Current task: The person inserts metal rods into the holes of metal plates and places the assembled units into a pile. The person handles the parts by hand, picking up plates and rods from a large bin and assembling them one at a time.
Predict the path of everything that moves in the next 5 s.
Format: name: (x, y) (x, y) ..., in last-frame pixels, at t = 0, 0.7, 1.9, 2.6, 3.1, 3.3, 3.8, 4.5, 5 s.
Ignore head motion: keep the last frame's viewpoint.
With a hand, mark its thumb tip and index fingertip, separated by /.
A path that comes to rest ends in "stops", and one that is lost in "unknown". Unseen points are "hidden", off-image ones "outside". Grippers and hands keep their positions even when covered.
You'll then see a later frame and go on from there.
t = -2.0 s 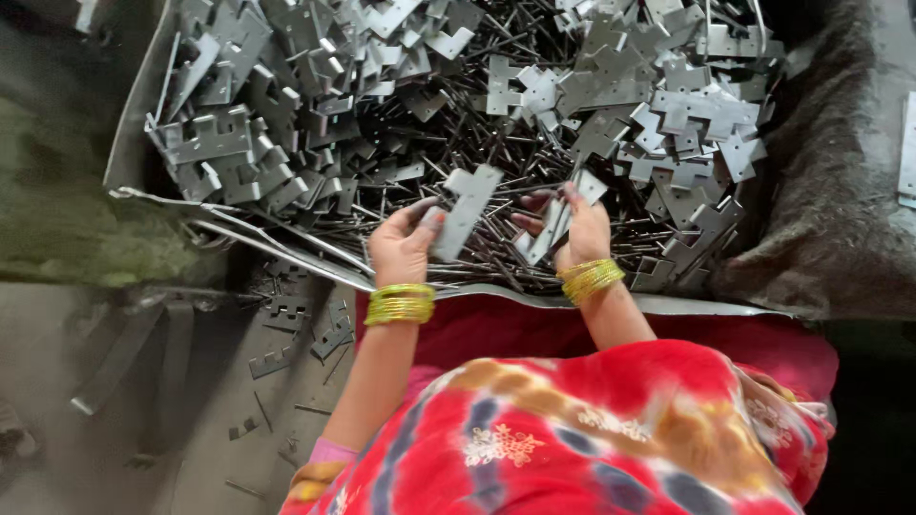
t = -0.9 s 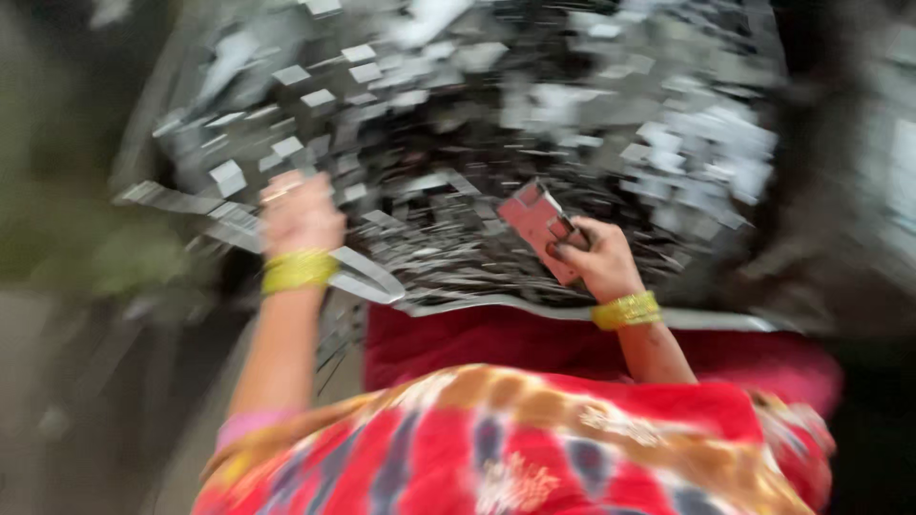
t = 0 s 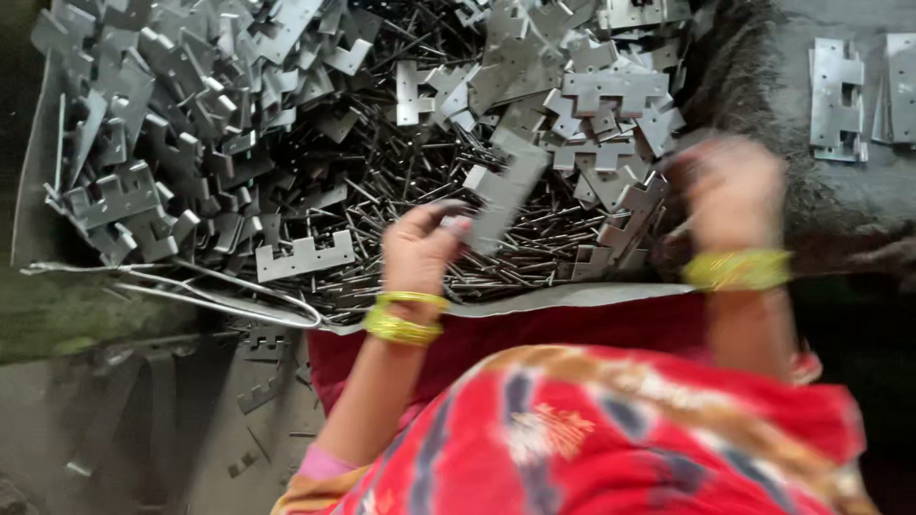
notched metal hinge plate: (504, 189) (532, 185) (313, 333) (717, 124) (906, 141) (906, 141) hidden hidden hidden
notched metal hinge plate: (305, 256) (305, 256) (305, 256) (310, 247) (427, 227) (480, 218) (531, 196) (677, 258) (503, 289)
thin metal rod: hidden hidden hidden hidden hidden hidden hidden (671, 229) (505, 271)
notched metal hinge plate: hidden hidden hidden hidden hidden hidden hidden (559, 160) (467, 248)
left hand: (462, 222)/(462, 208) (477, 234)/(477, 227) (439, 286)/(442, 273) (299, 267)/(290, 239) (461, 255)/(457, 257) (445, 261)/(433, 222) (445, 252)/(442, 238) (566, 169)/(558, 157) (454, 231)/(453, 216)
right hand: (693, 159)/(685, 151) (558, 184)/(559, 184) (456, 243)/(450, 230) (714, 145)/(744, 131) (540, 257)/(545, 216) (501, 244)/(480, 232) (559, 188)/(563, 193) (654, 232)/(649, 221) (513, 244)/(491, 252)

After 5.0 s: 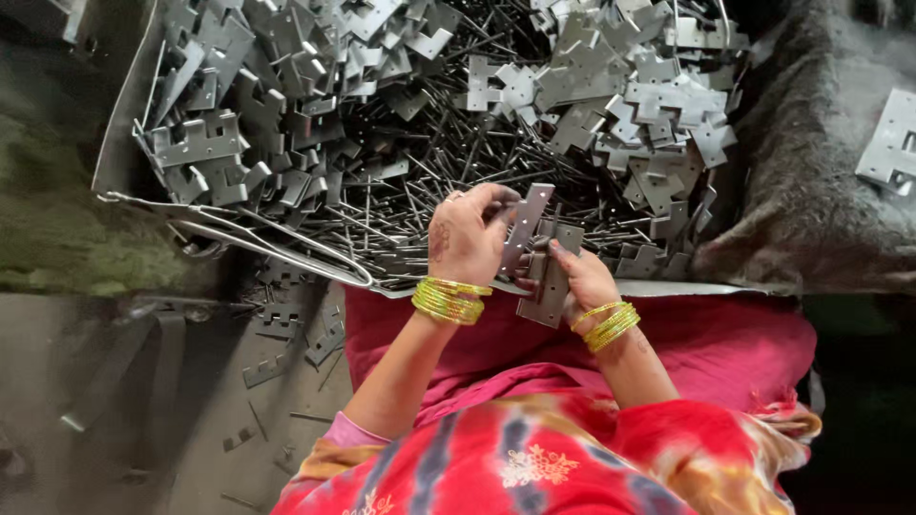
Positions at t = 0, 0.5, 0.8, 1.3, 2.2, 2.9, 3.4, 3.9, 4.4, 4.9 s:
notched metal hinge plate: (552, 275) (518, 263) (488, 264) (434, 280) outside hidden hidden hidden hidden hidden
notched metal hinge plate: (525, 229) (499, 254) (477, 260) (434, 273) outside hidden hidden hidden hidden hidden
notched metal hinge plate: hidden hidden hidden hidden (459, 172) (452, 222) (482, 194) (587, 198) (647, 201) (558, 165)
notched metal hinge plate: (479, 83) (479, 83) (479, 83) (479, 83) (479, 83) (479, 83) (479, 83) (479, 83) (513, 65) (530, 80)
left hand: (515, 210)/(515, 195) (508, 222)/(508, 197) (467, 239)/(443, 203) (422, 278)/(421, 247) (449, 192)/(439, 175) (455, 266)/(443, 233) (427, 209)/(428, 201) (529, 117)/(522, 111) (526, 94)/(526, 84) (518, 102)/(509, 82)
right hand: (559, 236)/(535, 243) (535, 237)/(509, 232) (491, 248)/(484, 237) (459, 269)/(452, 238) (866, 83)/(912, 71) (455, 220)/(462, 223) (488, 216)/(488, 194) (589, 207)/(576, 197) (658, 173)/(643, 164) (577, 172)/(578, 171)

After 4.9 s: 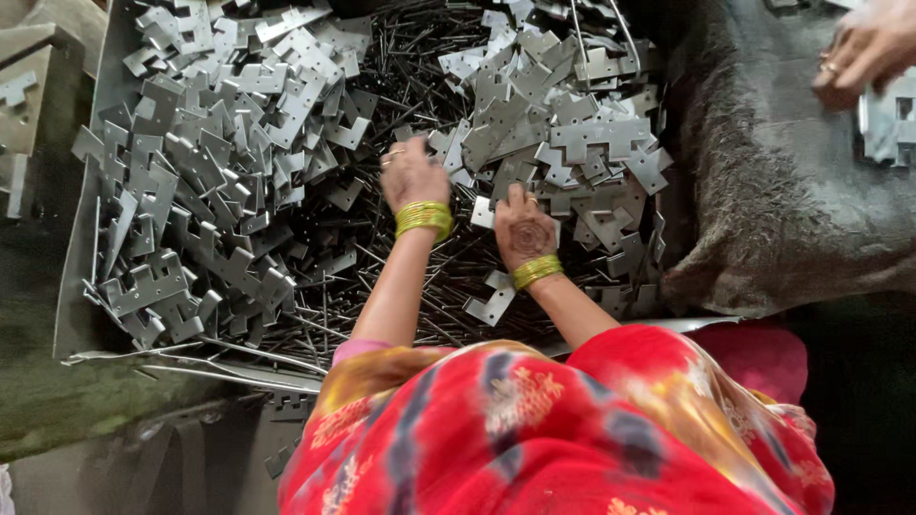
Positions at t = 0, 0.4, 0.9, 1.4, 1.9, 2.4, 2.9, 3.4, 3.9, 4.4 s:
notched metal hinge plate: (488, 213) (577, 237) (525, 256) (534, 262) (551, 265) (695, 190) (876, 96) stops
thin metal rod: hidden (549, 236) (513, 265) hidden hidden hidden hidden hidden hidden hidden
notched metal hinge plate: (437, 143) (414, 149) (422, 235) (511, 272) (542, 263) (699, 190) (896, 100) stops
notched metal hinge plate: hidden hidden hidden hidden hidden (514, 229) (521, 214) (543, 231) (574, 253) (512, 280)
notched metal hinge plate: hidden hidden hidden hidden hidden hidden hidden hidden (476, 171) (488, 283)
left hand: (434, 163)/(420, 148) (422, 168)/(392, 169) (415, 218)/(412, 206) (510, 252)/(487, 228) (535, 274)/(529, 248) (495, 253)/(494, 249) (449, 289)/(443, 277) (514, 187)/(495, 174) (489, 193)/(481, 182) (489, 283)/(461, 246)
right hand: (509, 214)/(510, 213) (581, 214)/(573, 211) (505, 238)/(502, 234) (531, 230)/(515, 229) (581, 270)/(573, 248) (780, 120)/(812, 117) (546, 219)/(540, 217) (560, 236)/(552, 228) (563, 238)/(556, 232) (519, 251)/(503, 250)

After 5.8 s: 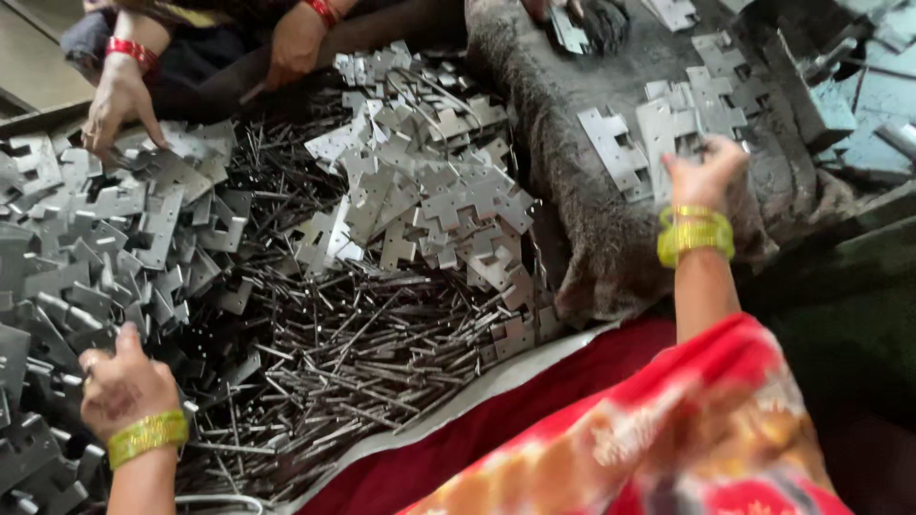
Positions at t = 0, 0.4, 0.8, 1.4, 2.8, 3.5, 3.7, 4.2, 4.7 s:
notched metal hinge plate: hidden hidden (372, 389) (337, 382) (559, 344) (509, 350) (508, 357) (476, 379) (552, 194)
thin metal rod: hidden hidden hidden hidden (548, 356) (502, 362) (490, 383) hidden hidden
notched metal hinge plate: hidden hidden hidden hidden (498, 293) (461, 339) (483, 372) (465, 381) (560, 192)
left hand: (142, 362)/(130, 342) (250, 377)/(241, 349) (352, 348)/(355, 330) (307, 431)/(294, 412) (501, 288)/(498, 275) (445, 292)/(443, 286) (478, 329)/(468, 318) (454, 405)/(456, 393) (355, 385)/(343, 350)
right hand: (659, 158)/(697, 143) (624, 120)/(641, 97) (466, 329)/(450, 333) (439, 306)/(430, 303) (554, 332)/(543, 316) (532, 311)/(493, 316) (514, 322)/(478, 325) (485, 361)/(496, 314) (573, 211)/(577, 200)

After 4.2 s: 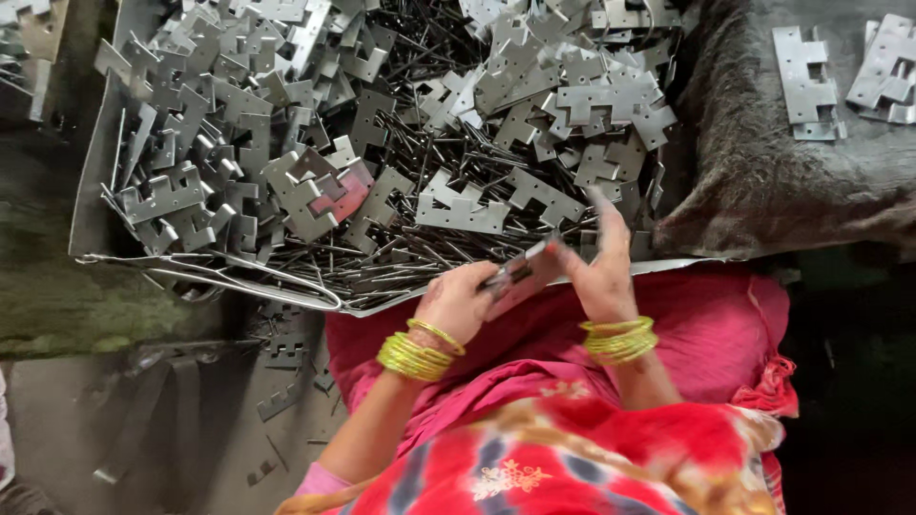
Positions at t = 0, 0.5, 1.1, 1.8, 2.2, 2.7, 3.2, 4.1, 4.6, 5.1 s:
notched metal hinge plate: (524, 275) (655, 109) hidden hidden hidden hidden hidden hidden hidden hidden
notched metal hinge plate: (515, 270) (667, 106) hidden hidden hidden hidden hidden hidden hidden hidden
notched metal hinge plate: (544, 197) (544, 197) (544, 197) (544, 197) (528, 184) (441, 180) (382, 300) (177, 424) hidden hidden
notched metal hinge plate: hidden hidden hidden (502, 237) (679, 131) (552, 237) (478, 259) (566, 224) (514, 248) (488, 269)
thin metal rod: hidden hidden hidden hidden (608, 167) (546, 246) (485, 254) (585, 218) (525, 232) (492, 262)
notched metal hinge plate: hidden hidden hidden hidden hidden hidden (359, 257) (359, 257) (359, 257) (399, 250)
left hand: (498, 292)/(501, 283) (407, 254)/(402, 218) (464, 246)/(467, 242) (452, 223)/(448, 218) (509, 211)/(523, 188) (431, 183)/(426, 163) (466, 278)/(463, 266) (266, 398)/(259, 392) (301, 342)/(290, 342) (399, 254)/(389, 244)
right hand: (542, 252)/(566, 209) (675, 130)/(683, 119) (585, 209)/(566, 167) (521, 229)/(518, 228) (651, 141)/(639, 137) (557, 210)/(544, 206) (494, 224)/(479, 224) (598, 189)/(582, 185) (531, 217)/(522, 210) (497, 245)/(484, 238)

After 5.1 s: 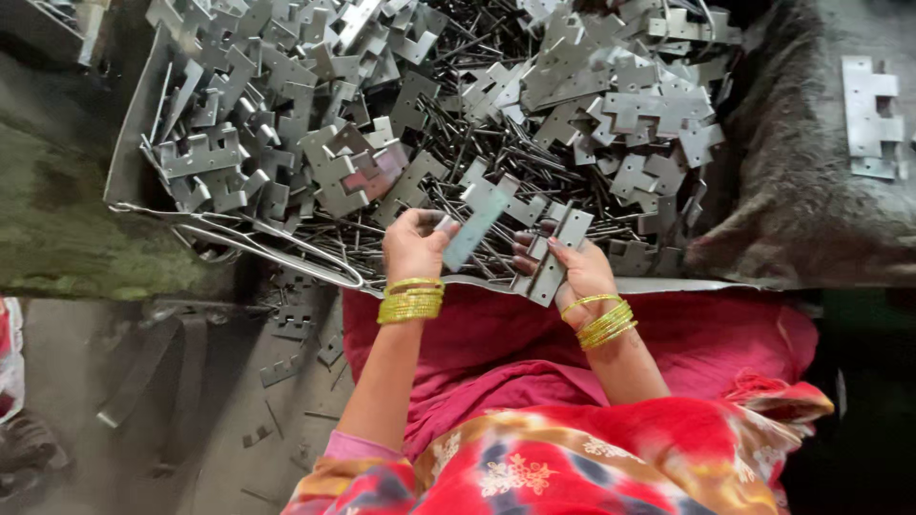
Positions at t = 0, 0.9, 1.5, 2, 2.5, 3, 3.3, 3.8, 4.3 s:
notched metal hinge plate: (557, 255) (502, 268) outside outside hidden hidden hidden hidden hidden
notched metal hinge plate: (478, 222) (489, 267) outside outside hidden hidden hidden hidden hidden
notched metal hinge plate: hidden hidden (402, 174) (500, 193) (536, 202) (586, 219) (783, 186) (593, 245) (529, 258)
thin metal rod: hidden hidden hidden hidden hidden hidden (765, 168) (582, 245) (506, 247)
notched metal hinge plate: hidden hidden (588, 180) (588, 180) (588, 180) (588, 180) (600, 187) (554, 229) (511, 250)
left hand: (458, 229)/(448, 219) (481, 262)/(486, 236) (391, 208)/(383, 193) (454, 212)/(446, 194) (445, 210)/(442, 198) (546, 174)/(549, 160) (563, 196)/(566, 166) (559, 203)/(564, 183) (508, 278)/(504, 262)
right hand: (556, 234)/(542, 226) (530, 279)/(522, 255) (893, 94)/outside (633, 185)/(656, 132) (540, 210)/(560, 209) (608, 219)/(613, 226) (760, 171)/(751, 166) (590, 221)/(577, 211) (529, 231)/(525, 217)

